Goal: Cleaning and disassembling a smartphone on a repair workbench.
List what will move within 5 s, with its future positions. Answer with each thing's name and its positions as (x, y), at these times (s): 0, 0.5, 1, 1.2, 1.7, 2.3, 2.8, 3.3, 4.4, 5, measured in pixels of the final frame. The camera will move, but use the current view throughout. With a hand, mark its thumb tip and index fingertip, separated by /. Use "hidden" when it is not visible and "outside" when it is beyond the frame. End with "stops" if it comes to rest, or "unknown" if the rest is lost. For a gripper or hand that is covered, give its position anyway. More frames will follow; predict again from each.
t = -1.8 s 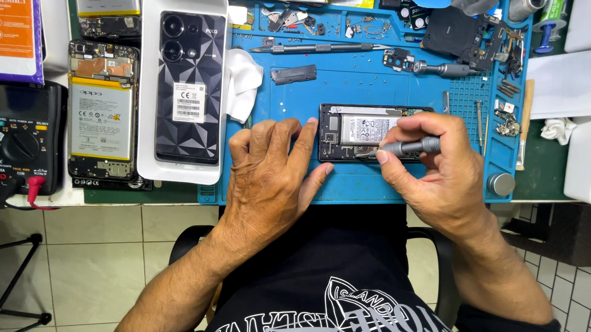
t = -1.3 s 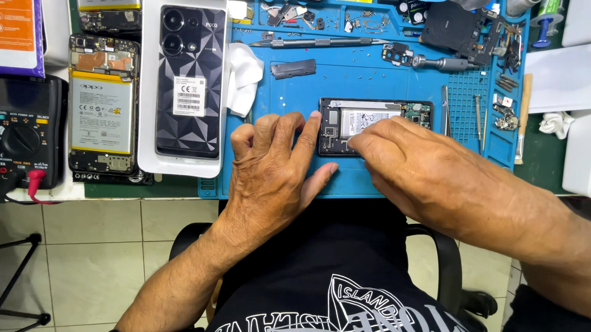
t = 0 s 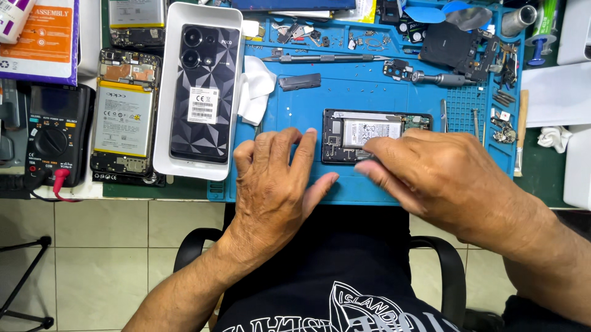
grey precision screwdriver: (368, 155) (375, 156) (397, 148) (390, 148) (380, 153) (382, 153) hidden hidden hidden (362, 158)
left hand: (336, 172)/(310, 132) (345, 163)/(341, 152) (290, 122)/(305, 125) (291, 116)/(297, 133) (288, 118)/(300, 129) (287, 119)/(300, 128) (293, 122)/(311, 104) (282, 120)/(296, 94) (309, 158)/(321, 136) (334, 161)/(336, 153)
right hand: (364, 169)/(378, 161) (374, 163)/(365, 148) (381, 156)/(385, 135) (372, 156)/(378, 136) (368, 159)/(371, 144) (370, 158)/(374, 148) (352, 178)/(342, 153) (353, 172)/(360, 151) (373, 167)/(337, 152) (359, 170)/(355, 154)

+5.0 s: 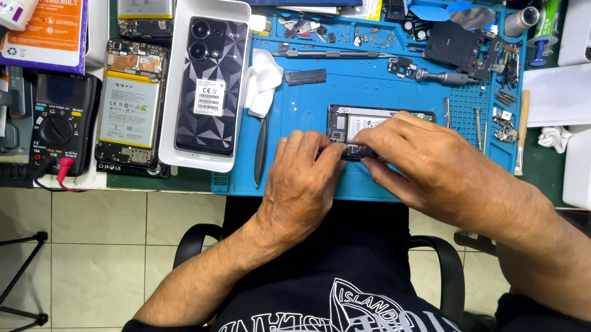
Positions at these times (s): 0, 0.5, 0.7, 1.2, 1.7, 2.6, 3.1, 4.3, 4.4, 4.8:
grey precision screwdriver: (367, 151) (383, 149) (394, 147) (416, 175) (422, 170) (425, 205) (418, 197) (476, 110) (459, 113) (476, 76)
left hand: (337, 155)/(340, 147) (344, 149)/(343, 151) (337, 143)/(339, 160) (358, 162)/(353, 178) (343, 137)/(336, 152) (395, 169)/(375, 119) (413, 173)/(397, 112) (378, 156)/(372, 93) stops
right hand: (363, 163)/(359, 147) (378, 155)/(373, 145) (394, 152)/(392, 141) (405, 181)/(409, 169) (406, 174)/(411, 162) (419, 209)/(420, 198) (412, 203)/(409, 195) (443, 109)/(429, 98) (433, 113)/(418, 110) (440, 72)/(427, 65)

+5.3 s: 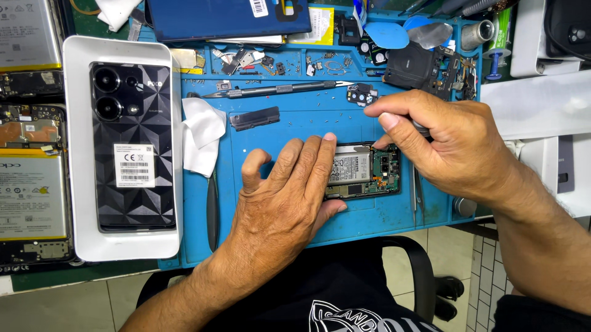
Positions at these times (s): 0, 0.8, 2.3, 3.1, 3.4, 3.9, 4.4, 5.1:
grey precision screwdriver: (420, 127) hidden hidden hidden hidden hidden (516, 164) (448, 172)
left hand: (343, 202)/(328, 139) (341, 203)/(325, 140) (343, 201)/(332, 146) (342, 202)/(330, 148) (361, 215)/(341, 151) (368, 212)/(340, 148) (347, 229)/(292, 145) (327, 234)/(286, 185)
right hand: (385, 121)/(370, 110) (350, 142)/(334, 128) (397, 169)/(383, 149) (393, 166)/(378, 149) (391, 162)/(377, 149) (385, 165)/(371, 152) (495, 142)/(504, 84) (417, 161)/(403, 147)

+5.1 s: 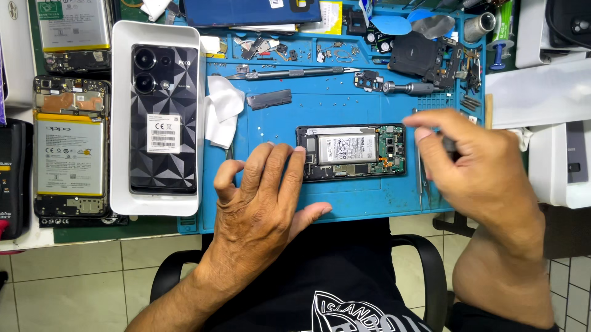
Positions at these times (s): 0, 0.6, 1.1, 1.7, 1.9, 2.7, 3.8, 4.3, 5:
grey precision screwdriver: (449, 145) hidden hidden (422, 133) (372, 145) (348, 139) hidden hidden hidden
left hand: (333, 201)/(296, 154) (326, 201)/(287, 151) (323, 199)/(288, 150) (316, 191)/(287, 150) (312, 185)/(288, 151) (308, 187)/(286, 157) stops
right hand: (419, 135)/(406, 124) (409, 155)/(390, 131) (396, 157)/(383, 132) (403, 144)/(429, 78) (358, 159)/(374, 110) (331, 148)/(343, 103) (292, 158)/(331, 143) (293, 146)/(334, 141) (295, 160)/(318, 139)

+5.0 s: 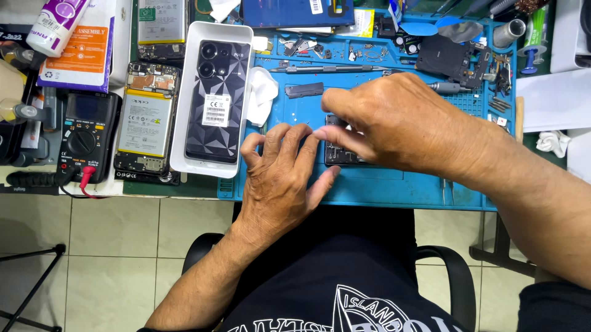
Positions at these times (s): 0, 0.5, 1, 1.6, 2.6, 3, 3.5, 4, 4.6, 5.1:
grey precision screwdriver: hidden hidden hidden (352, 114) (366, 105) (366, 105) (366, 105) hidden hidden (345, 111)
left hand: (335, 165)/(317, 133) (338, 166)/(314, 134) (323, 151)/(312, 133) (318, 133)/(318, 133) (294, 116)/(298, 130) (293, 117)/(298, 127) (291, 114)/(298, 127) (295, 118)/(299, 125) (285, 124)/(301, 97) (287, 125)/(302, 112)
right hand: (324, 135)/(346, 117) (329, 130)/(352, 121) (336, 120)/(356, 118) (349, 125)/(344, 115) (356, 107)/(366, 103) (355, 108)/(362, 103) (354, 108)/(364, 104) (322, 132)/(356, 115) (346, 118)/(334, 106) (353, 127)/(323, 99)

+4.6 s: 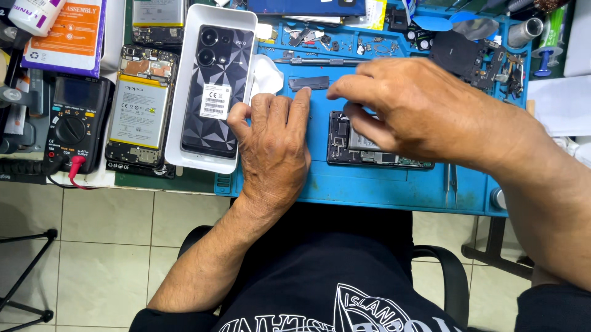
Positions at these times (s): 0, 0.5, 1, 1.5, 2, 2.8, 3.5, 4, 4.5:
grey precision screwdriver: hidden (351, 108) (354, 105) (353, 106) (371, 99) (363, 144) hidden hidden (359, 143)
left hand: (286, 118)/(305, 90) (289, 119)/(305, 106) (290, 121)/(305, 109) (301, 120)/(314, 115) (296, 115)/(308, 128) (314, 125)/(305, 133) (329, 151)/(330, 141) (336, 169)/(329, 139) (338, 169)/(328, 141)
right hand: (351, 115)/(340, 102) (358, 124)/(328, 94) (362, 118)/(332, 91) (355, 115)/(341, 102) (360, 101)/(366, 98) (360, 150)/(363, 146) (337, 157)/(351, 127) (345, 147)/(376, 141) (358, 155)/(353, 142)

